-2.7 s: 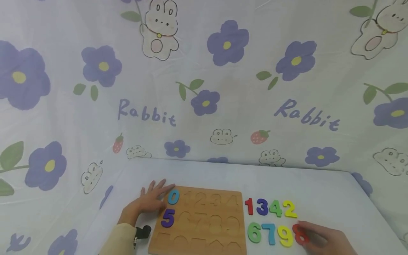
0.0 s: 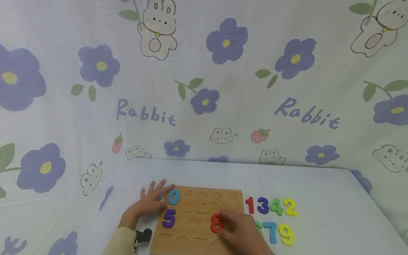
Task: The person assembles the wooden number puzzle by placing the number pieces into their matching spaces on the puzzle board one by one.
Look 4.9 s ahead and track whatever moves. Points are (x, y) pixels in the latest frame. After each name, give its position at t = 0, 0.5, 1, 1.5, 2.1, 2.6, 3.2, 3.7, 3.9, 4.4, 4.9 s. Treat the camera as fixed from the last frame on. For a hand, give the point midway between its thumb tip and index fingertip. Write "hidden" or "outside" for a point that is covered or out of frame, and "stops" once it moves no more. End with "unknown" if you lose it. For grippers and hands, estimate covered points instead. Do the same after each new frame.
yellow number 9 piece: (287, 234) (287, 234) (287, 234) (287, 234) (286, 234) (287, 235) (289, 228) (270, 217) (260, 215) (242, 219) (236, 224)
right hand: (219, 213) (244, 211) (274, 219) (279, 221) (279, 226) (279, 226) (281, 220) (266, 210) (257, 208) (240, 212) (234, 216)

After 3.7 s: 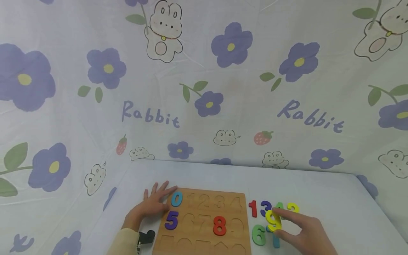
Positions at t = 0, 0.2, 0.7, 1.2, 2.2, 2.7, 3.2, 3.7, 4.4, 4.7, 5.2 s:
yellow number 9 piece: (273, 220) (264, 218) (246, 222) (239, 226) stops
blue number 7 piece: (275, 239) (275, 239) (275, 239) (275, 239) (275, 239) (275, 239) (275, 239) (275, 236) (278, 229) (267, 222) (234, 214)
right hand: (269, 212) (260, 211) (244, 214) (237, 219) (241, 215) (264, 218) (273, 223) (268, 225) (272, 220) (263, 214) (233, 205)

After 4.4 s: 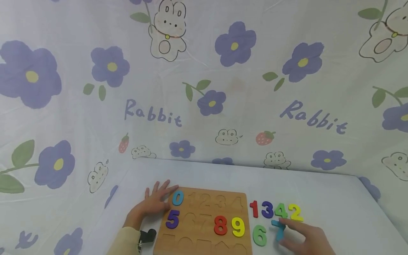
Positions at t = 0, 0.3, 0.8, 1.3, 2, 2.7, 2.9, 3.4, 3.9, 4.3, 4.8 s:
blue number 7 piece: (279, 229) (268, 222) (235, 214) (214, 215) (205, 221) stops
right hand: (273, 221) (264, 214) (234, 205) (214, 208) (204, 215) (212, 209) (219, 208) (245, 215) (262, 220) (258, 223) (255, 224)

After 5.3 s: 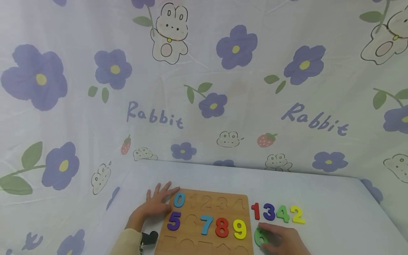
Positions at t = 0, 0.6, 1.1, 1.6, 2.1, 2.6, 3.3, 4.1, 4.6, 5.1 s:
green number 6 piece: (261, 237) (242, 219) (207, 211) (193, 219) (190, 223) stops
right hand: (255, 226) (240, 208) (208, 201) (195, 209) (191, 214) (201, 210) (271, 205) (291, 203) stops

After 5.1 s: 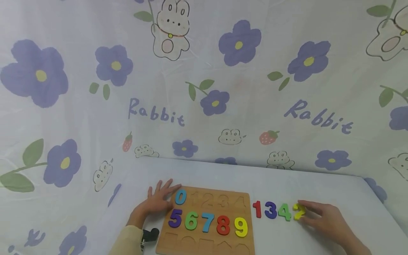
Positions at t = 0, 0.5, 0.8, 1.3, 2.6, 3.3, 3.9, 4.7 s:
yellow number 2 piece: (299, 212) (285, 200) (269, 190) (244, 185) (210, 196) stops
right hand: (293, 203) (280, 193) (266, 184) (244, 178) (212, 189) (210, 192) (214, 189) (256, 191)

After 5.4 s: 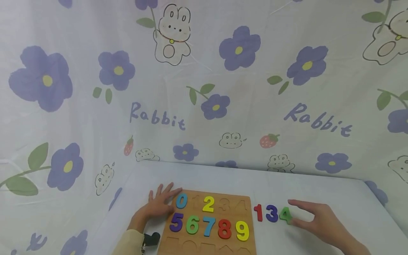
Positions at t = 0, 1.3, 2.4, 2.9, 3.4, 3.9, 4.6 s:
green number 4 piece: (286, 215) (286, 212) (286, 213) (282, 204) (257, 196) (244, 202) (242, 206)
right hand: (283, 204) (281, 205) (280, 206) (278, 197) (256, 189) (243, 195) (239, 199)

